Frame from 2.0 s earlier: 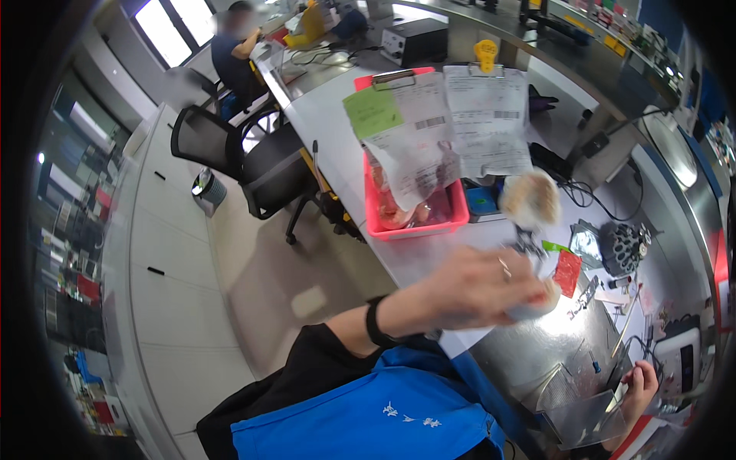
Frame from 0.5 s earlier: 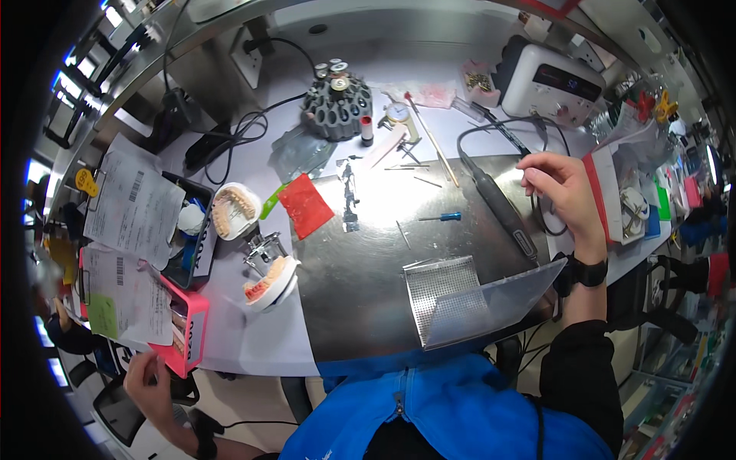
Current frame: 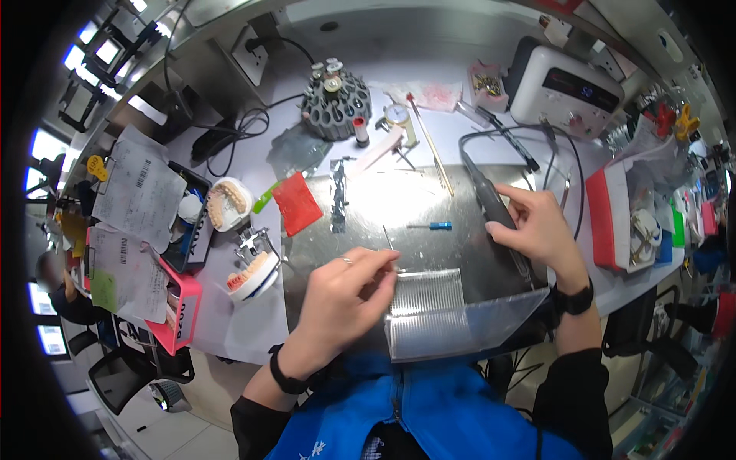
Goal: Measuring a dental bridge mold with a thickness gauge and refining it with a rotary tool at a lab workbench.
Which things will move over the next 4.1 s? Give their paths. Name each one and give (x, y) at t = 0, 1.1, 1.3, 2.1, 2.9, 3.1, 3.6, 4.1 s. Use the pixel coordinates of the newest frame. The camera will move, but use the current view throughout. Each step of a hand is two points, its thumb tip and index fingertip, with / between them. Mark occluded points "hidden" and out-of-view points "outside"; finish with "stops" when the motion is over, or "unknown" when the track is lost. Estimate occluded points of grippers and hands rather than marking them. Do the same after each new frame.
dark gray rotary handpiece: (492, 205) (529, 168) (535, 168) (522, 173) (519, 172) (510, 173) (485, 197) (510, 164)
left hand: (390, 281)/(395, 261) (426, 209)/(424, 175) (392, 161)/(384, 133) (297, 101)/(293, 102) (403, 172)/(405, 173) (417, 176)/(411, 171) (467, 223)/(451, 219) (456, 248)/(439, 229)
right hand: (497, 228)/(494, 189) (564, 169)/(554, 146) (572, 166)/(561, 144) (563, 163)/(545, 149) (571, 172)/(553, 157) (568, 169)/(549, 154) (527, 191)/(514, 196) (519, 184)/(509, 175)

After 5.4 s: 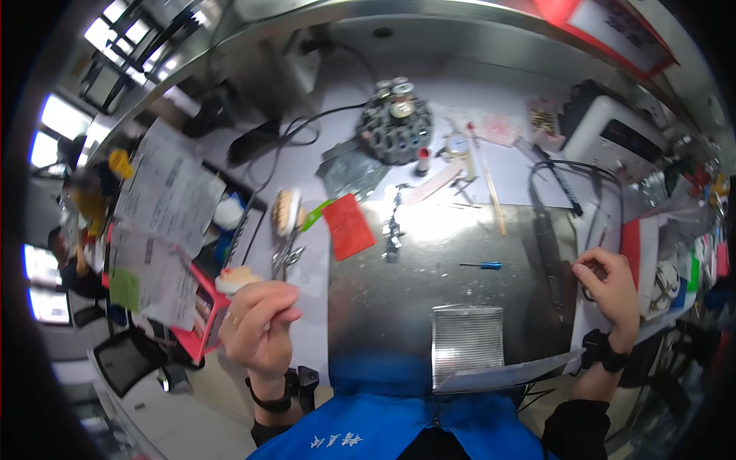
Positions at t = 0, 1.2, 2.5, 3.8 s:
dial thickness gauge: (458, 147) (458, 147) (516, 281) (532, 254)
left hand: (298, 306)/(284, 299) (269, 284)/(260, 279) (480, 292)/(480, 275) (484, 294)/(492, 280)
right hand: (579, 270)/(581, 268) (471, 183)/(468, 168) (512, 291)/(519, 258) (524, 278)/(553, 199)

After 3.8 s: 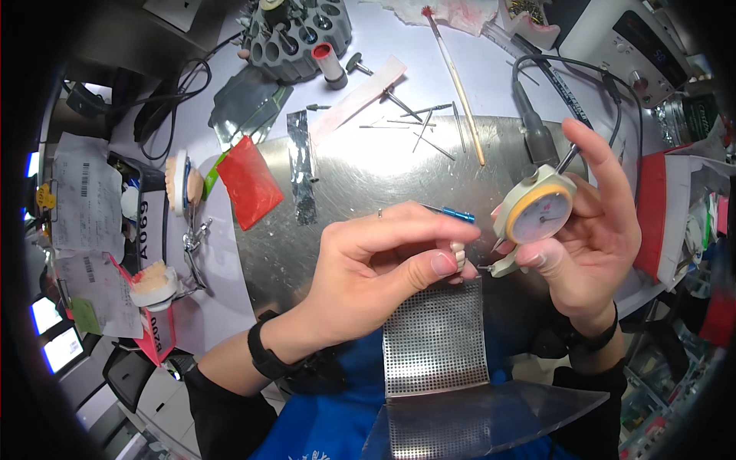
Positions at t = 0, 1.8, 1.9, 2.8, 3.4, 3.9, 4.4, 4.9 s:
small ivory dental bridge: (458, 255) (474, 264) (475, 263) (478, 271) (475, 269) (472, 275) (459, 290) (464, 278)
dial thickness gauge: (537, 214) (477, 231) (477, 229) (481, 200) (479, 194) (494, 197) (497, 224) (472, 206)
left hand: (451, 266)/(463, 242) (446, 277)/(457, 245) (446, 278)/(457, 246) (451, 285)/(463, 265) (449, 282)/(464, 260) (457, 294)/(455, 245) (445, 293)/(447, 280) (456, 295)/(445, 262)
right hand: (518, 248)/(564, 107) (475, 279)/(471, 250) (476, 278)/(472, 248) (498, 218)/(479, 138) (494, 204)/(472, 144) (502, 224)/(487, 149) (484, 262)/(486, 168) (483, 229)/(465, 164)

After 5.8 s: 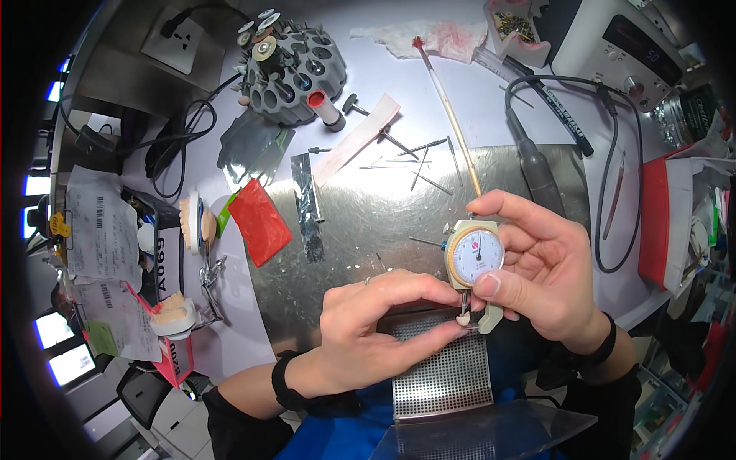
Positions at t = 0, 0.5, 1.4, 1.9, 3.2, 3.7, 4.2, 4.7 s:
dark gray rotary handpiece: (537, 172) (537, 172) (578, 210) (557, 351) (560, 333) (563, 337) stops
small ivory dental bridge: (463, 317) (461, 314) (458, 321) (471, 326) (465, 334) stops
dial thickness gauge: (475, 255) (473, 252) (449, 268) stops
thin metal grinding bur: hidden hidden (548, 321) (472, 331) (467, 333) stops
left hand: (460, 328)/(449, 288) (457, 324)/(457, 295) (454, 344)/(462, 305) (462, 354)/(473, 306) (455, 348)/(466, 314) (458, 353)/(467, 318) stops
right hand: (483, 282)/(470, 203) (484, 275)/(474, 183) (564, 221)/(565, 143) (491, 388)/(485, 345) (502, 347)/(495, 333) (502, 351)/(493, 335) (503, 356)/(492, 335) (498, 357)/(491, 336)

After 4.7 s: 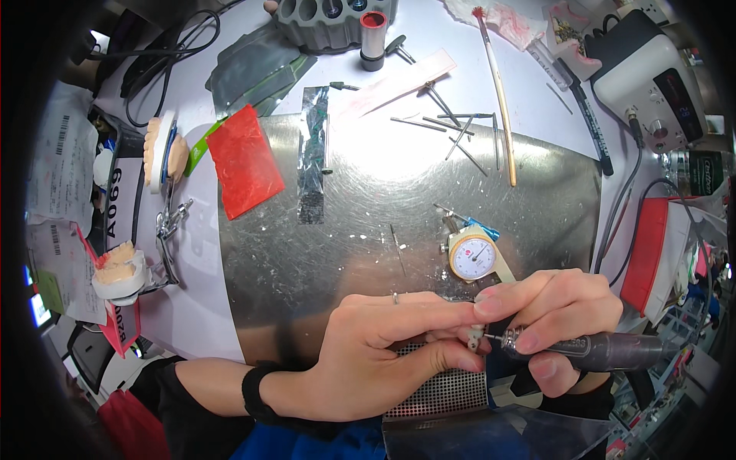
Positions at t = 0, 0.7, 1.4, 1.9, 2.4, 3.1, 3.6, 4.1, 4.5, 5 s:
left hand: (469, 357)/(483, 315) (472, 360)/(483, 319) (473, 366)/(482, 325) (474, 370)/(485, 324) (473, 369)/(484, 326) (476, 370)/(483, 329) stops
right hand: (523, 362)/(519, 339) (529, 366)/(524, 349) (527, 371)/(521, 354) (539, 359)/(527, 346) (540, 358)/(526, 347) (539, 361)/(528, 352) (542, 360)/(529, 350) (543, 356)/(531, 346) (547, 366)/(535, 354) (547, 362)/(534, 352)

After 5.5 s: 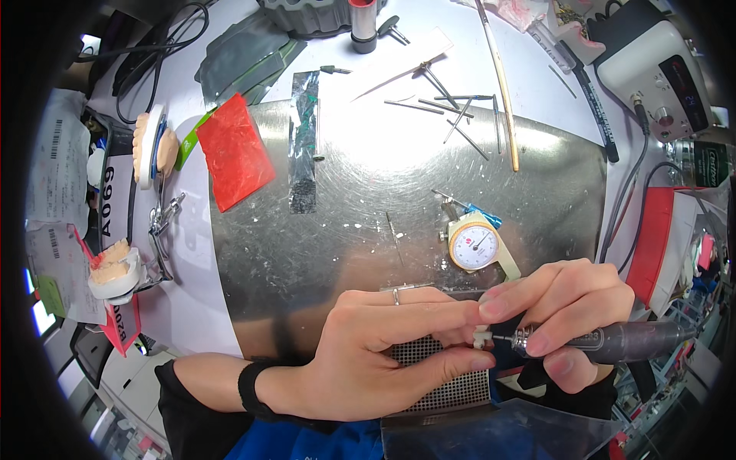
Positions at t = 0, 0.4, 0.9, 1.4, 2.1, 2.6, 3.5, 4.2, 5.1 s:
right hand: (550, 365)/(535, 353) (546, 368)/(536, 355) (544, 366)/(534, 354) (542, 370)/(533, 352) (540, 370)/(532, 352) (538, 371)/(530, 354) (537, 374)/(531, 355) (543, 371)/(537, 355) (542, 368)/(535, 355)

